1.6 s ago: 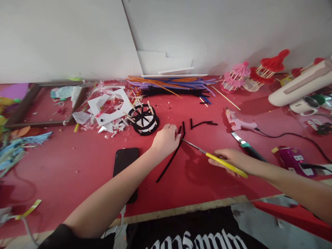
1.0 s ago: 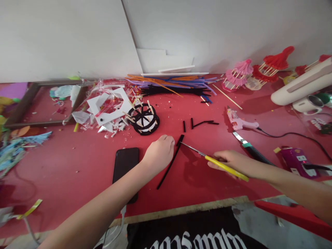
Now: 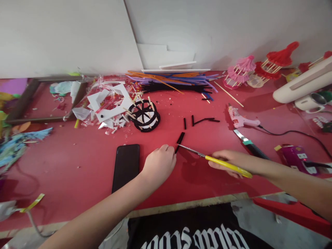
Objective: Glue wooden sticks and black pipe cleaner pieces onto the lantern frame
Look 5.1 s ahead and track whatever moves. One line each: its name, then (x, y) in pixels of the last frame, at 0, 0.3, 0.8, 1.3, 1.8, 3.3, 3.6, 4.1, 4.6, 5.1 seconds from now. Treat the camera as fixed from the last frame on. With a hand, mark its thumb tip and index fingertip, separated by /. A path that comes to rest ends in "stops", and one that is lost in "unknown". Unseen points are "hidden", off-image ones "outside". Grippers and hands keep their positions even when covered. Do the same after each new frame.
yellow and red handled scissors: (213, 159) (212, 159) (212, 159) (214, 157) (213, 154) (222, 145) (227, 142) (232, 145) (211, 153) (221, 154)
long black pipe cleaner: (176, 151) (176, 151) (175, 151) (175, 150) (169, 145) (163, 153) (163, 152) (162, 150) (163, 153) (169, 150)
left hand: (172, 155)/(171, 158) (172, 155)/(170, 158) (170, 158)/(169, 161) (170, 156)/(169, 159) (165, 151)/(165, 154) (164, 145)/(160, 149) (163, 145)/(160, 149) (163, 144)/(161, 148) (164, 146)/(164, 150) (171, 147)/(169, 150)
right hand: (208, 165)/(215, 167) (206, 165)/(217, 167) (207, 170)/(220, 168) (209, 163)/(219, 165) (208, 160)/(223, 160) (219, 149)/(233, 153) (224, 145)/(235, 149) (229, 149)/(240, 153) (211, 158)/(220, 156) (216, 159)/(230, 160)

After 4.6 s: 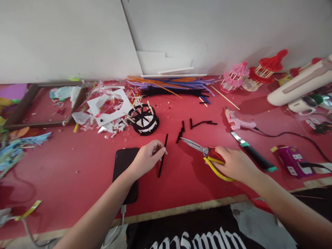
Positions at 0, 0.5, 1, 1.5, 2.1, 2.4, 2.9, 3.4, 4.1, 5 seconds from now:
yellow and red handled scissors: (210, 155) (220, 156) (214, 163) (211, 155) (209, 153) (213, 157) (210, 158) (210, 157) (207, 162) (205, 158)
pink hot glue gun: (237, 122) (237, 122) (237, 122) (237, 122) (237, 122) (237, 122) (237, 122) (237, 122) (237, 122) (229, 122)
long black pipe cleaner: (163, 156) (168, 153) (179, 149) (177, 152) (175, 153) (176, 153) (175, 153) (175, 154) (181, 98) (176, 105)
left hand: (164, 149)/(163, 153) (170, 150)/(169, 153) (177, 153)/(177, 154) (172, 159)/(172, 161) (170, 161)/(171, 163) (170, 161)/(171, 162) (170, 160)/(171, 162) (170, 161)/(171, 162) (185, 106)/(180, 101) (152, 128)/(126, 113)
right hand: (210, 160)/(219, 159) (215, 161)/(229, 162) (210, 172)/(223, 170) (206, 163)/(221, 162) (204, 161)/(220, 160) (208, 163)/(219, 163) (207, 167)/(222, 163) (206, 167)/(222, 161) (211, 164)/(209, 157) (241, 127)/(234, 118)

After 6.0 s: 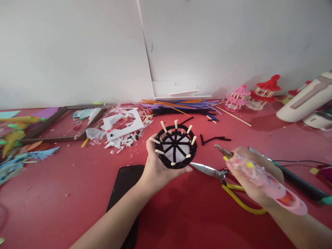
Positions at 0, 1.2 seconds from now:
left hand: (191, 168)/(164, 138) (182, 157)/(162, 135)

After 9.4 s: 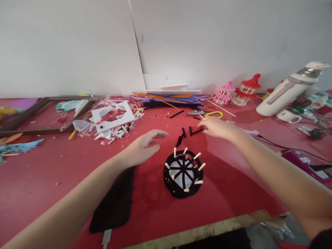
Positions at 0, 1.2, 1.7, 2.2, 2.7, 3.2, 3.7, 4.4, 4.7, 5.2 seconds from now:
black lantern frame with wooden sticks: (183, 173) (184, 171) (187, 166) (197, 174) (194, 175) (193, 174) (193, 174) (193, 174) (193, 174) (193, 170)
short black pipe cleaner piece: (197, 131) (205, 133) (219, 135) (218, 139) (215, 150) (209, 152) (209, 152) (208, 153) (208, 152) (209, 151)
left hand: (158, 147)/(169, 136) (169, 185)/(185, 145) (187, 195)/(165, 145) (190, 220)/(173, 149) (192, 201)/(182, 143) (190, 201)/(182, 144) (192, 201)/(183, 144) (192, 200)/(182, 144) (192, 201)/(183, 144) (189, 188)/(182, 146)
right hand: (203, 130)/(196, 131) (206, 136)/(206, 134) (218, 128)/(217, 128) (215, 140)/(216, 136) (212, 148)/(217, 150) (207, 150)/(212, 152) (207, 151)/(212, 153) (207, 153)/(212, 155) (207, 151)/(211, 153) (208, 132)/(210, 132)

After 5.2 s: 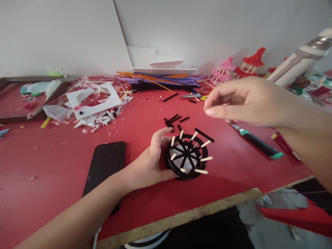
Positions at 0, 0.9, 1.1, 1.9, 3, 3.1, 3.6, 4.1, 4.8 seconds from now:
short black pipe cleaner piece: (204, 135) (191, 131) stops
left hand: (183, 174)/(175, 131) (181, 127)/(178, 124) (179, 133)/(176, 129) (183, 133)/(173, 121) (183, 133)/(171, 120) (183, 133)/(171, 119) (182, 134)/(171, 119) (182, 135)/(172, 121) (179, 136)/(172, 130)
right hand: (204, 113)/(206, 113) (202, 130)/(200, 130) (203, 131)/(200, 130) (202, 130)/(201, 131) (202, 131)/(200, 133) stops

